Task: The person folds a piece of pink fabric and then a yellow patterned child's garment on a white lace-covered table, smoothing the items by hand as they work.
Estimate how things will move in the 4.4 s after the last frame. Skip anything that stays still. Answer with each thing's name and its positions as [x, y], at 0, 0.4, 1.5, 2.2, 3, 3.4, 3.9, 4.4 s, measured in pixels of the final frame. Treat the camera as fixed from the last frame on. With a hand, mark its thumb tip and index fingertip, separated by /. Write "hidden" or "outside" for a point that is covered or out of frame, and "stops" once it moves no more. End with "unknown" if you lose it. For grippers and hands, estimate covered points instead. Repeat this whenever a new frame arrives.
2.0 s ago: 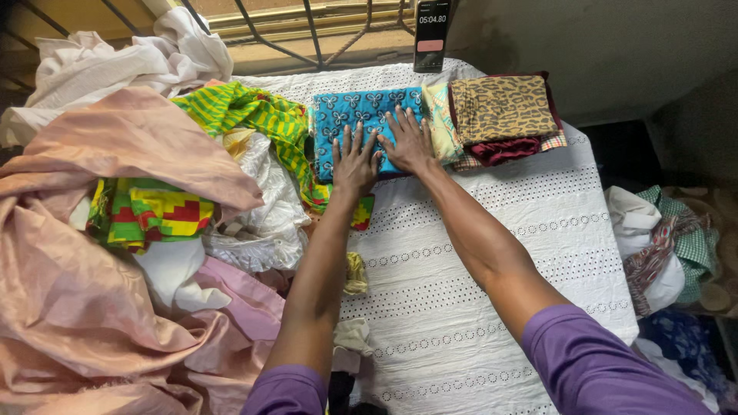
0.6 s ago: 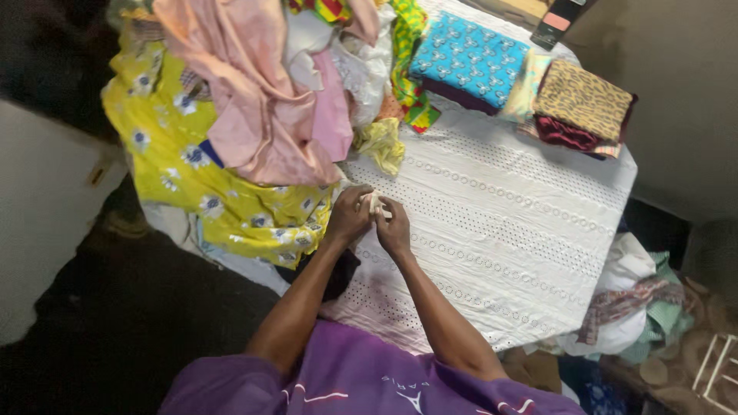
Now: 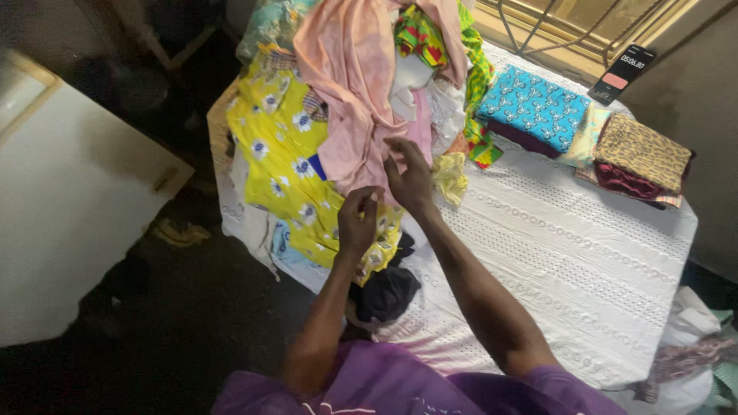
pink satin fabric: [355, 98] [366, 52] [393, 121] [402, 199] [420, 279] [425, 311] [446, 384] outside
left hand: [375, 196]/[377, 190] [332, 158]/[334, 152] [375, 191]/[378, 181] [391, 244]/[401, 237] [400, 348]/[398, 333] [400, 320]/[395, 311] [427, 414]/[417, 403] outside
right hand: [386, 159]/[387, 141] [346, 98]/[377, 58] [395, 206]/[405, 175] [405, 292]/[401, 278] [428, 320]/[414, 310] [446, 403]/[436, 405] outside outside

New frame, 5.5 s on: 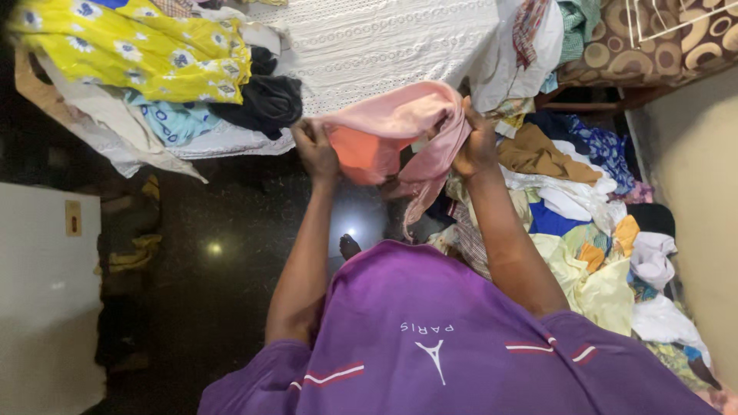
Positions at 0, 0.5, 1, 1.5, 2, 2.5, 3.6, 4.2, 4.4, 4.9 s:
pink satin fabric: [398, 129] [370, 142] [342, 170] [353, 146] [361, 129] [358, 156] [388, 155] [356, 106] [354, 99] [358, 93]
left hand: [319, 122]/[315, 121] [344, 99]/[338, 95] [348, 108]/[344, 101] [313, 128]/[311, 123] [290, 113]/[290, 89] [354, 106]/[347, 89] [340, 165]/[339, 160] [230, 77]/[229, 55] [245, 73]/[240, 71] [252, 73]/[255, 74]
right hand: [471, 101]/[444, 96] [405, 122]/[400, 118] [338, 134]/[342, 120] [383, 113]/[378, 101] [424, 94]/[420, 78] [361, 115]/[360, 100] [419, 85]/[411, 88] [472, 36]/[470, 41] [480, 20]/[475, 29] [484, 17]/[477, 18]

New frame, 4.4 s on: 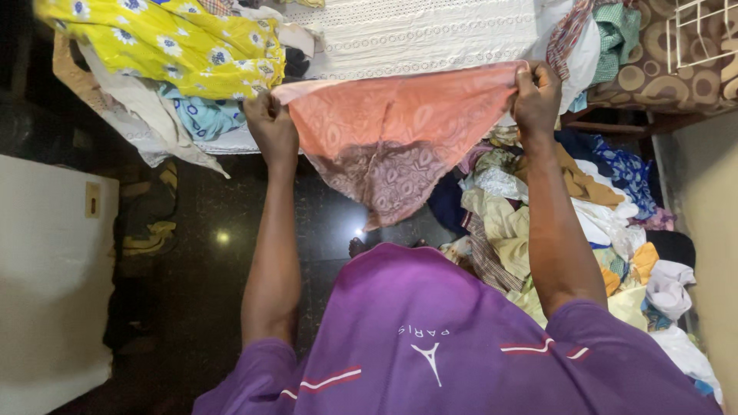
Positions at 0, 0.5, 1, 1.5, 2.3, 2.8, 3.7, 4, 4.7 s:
pink satin fabric: [390, 133] [393, 127] [413, 119] [442, 64] outside [421, 13] outside [413, 5] [405, 24]
left hand: [279, 103]/[275, 101] [286, 102]/[290, 104] [294, 80]/[307, 81] [316, 10]/[324, 10] outside outside outside [358, 3]/outside [325, 77]/[314, 79]
right hand: [523, 63]/[515, 70] [527, 60]/[520, 60] [558, 45]/[556, 44] outside outside outside outside outside [501, 37]/[506, 34]

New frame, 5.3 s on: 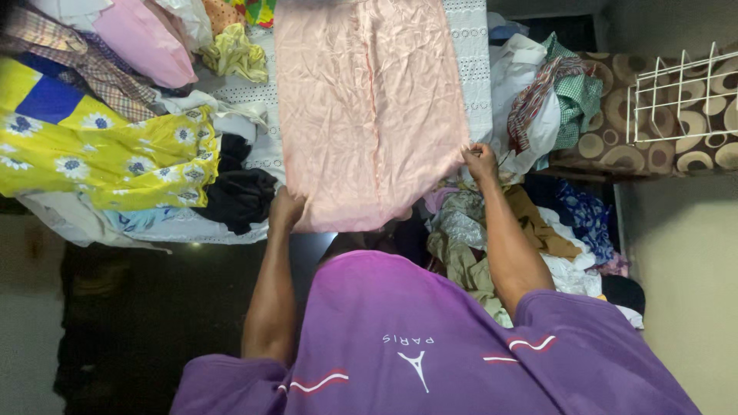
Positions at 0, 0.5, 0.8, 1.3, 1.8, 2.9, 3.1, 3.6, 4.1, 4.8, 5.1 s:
pink satin fabric: [371, 113] [375, 121] [376, 121] [370, 111] [380, 101] [390, 99] [391, 99] [413, 117] [422, 111] [406, 105] [388, 99]
left hand: [303, 195]/[289, 195] [294, 201]/[286, 197] [342, 189]/[333, 166] [335, 153]/[312, 133] [351, 77]/[338, 54] [343, 26]/[321, 8] [360, 26]/[346, 1] [453, 15]/[447, 12] [458, 5]/outside outside outside
right hand: [460, 145]/[468, 144] [467, 157]/[475, 159] [425, 165]/[430, 145] [388, 145]/[392, 118] [403, 72]/[406, 50] [446, 8]/outside [464, 20]/outside [479, 90]/[489, 89] [483, 97]/[488, 95] [462, 81]/[462, 79] [431, 72]/[431, 70]

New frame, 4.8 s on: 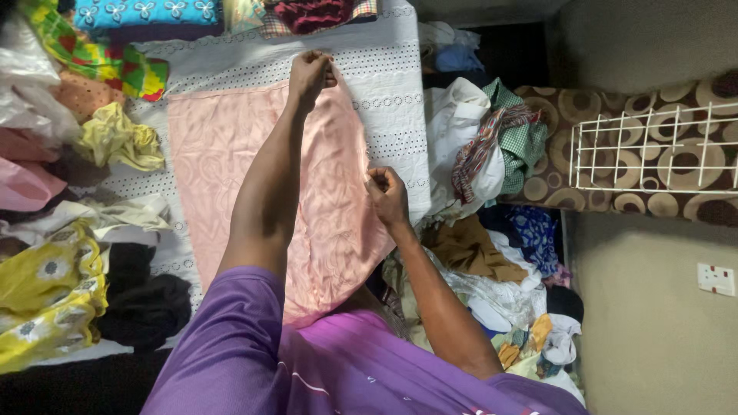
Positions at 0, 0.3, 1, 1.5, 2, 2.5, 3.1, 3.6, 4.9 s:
pink satin fabric: [311, 202] [286, 202] [241, 191] [230, 192] [230, 191] [225, 201] [243, 203] [234, 201] [244, 217]
left hand: [327, 57]/[329, 59] [284, 47]/[280, 58] [197, 66]/[191, 60] [167, 80]/[161, 75] [160, 84]/[149, 70] [173, 206]/[177, 202] [197, 224]/[194, 199] [187, 203]/[195, 184] [231, 299]/[222, 278]
right hand: [367, 179]/[368, 175] [326, 181]/[328, 176] [214, 190]/[221, 187] [158, 201]/[165, 196] [173, 203]/[174, 199] [177, 205]/[182, 203] [200, 227]/[206, 217] [216, 277]/[216, 265] [264, 289]/[268, 279]

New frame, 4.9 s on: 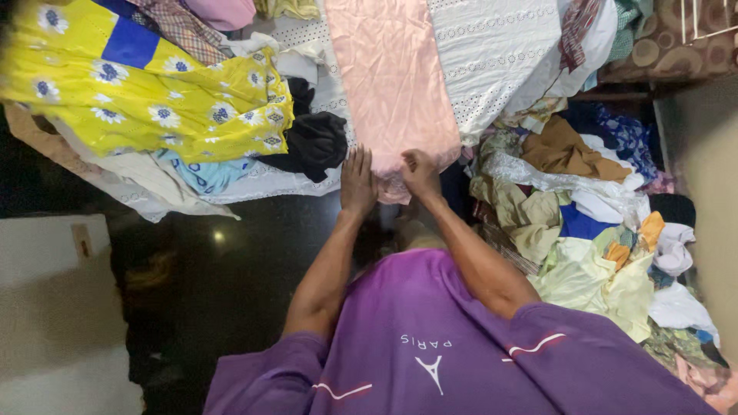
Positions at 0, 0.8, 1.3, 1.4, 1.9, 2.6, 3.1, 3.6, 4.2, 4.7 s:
pink satin fabric: [390, 86] [399, 70] [391, 60] [392, 57] [394, 51] [393, 47] [390, 45] [389, 40] [394, 48] [403, 79]
left hand: [371, 174]/[366, 149] [391, 163]/[381, 141] [389, 143]/[370, 120] [390, 141]/[369, 117] [392, 86]/[380, 58] outside outside outside outside [355, 69]/[358, 62]
right hand: [402, 163]/[404, 155] [441, 145]/[435, 126] [427, 100]/[433, 69] [429, 95]/[438, 63] [409, 72]/[405, 46] outside outside outside outside [452, 52]/[449, 41]

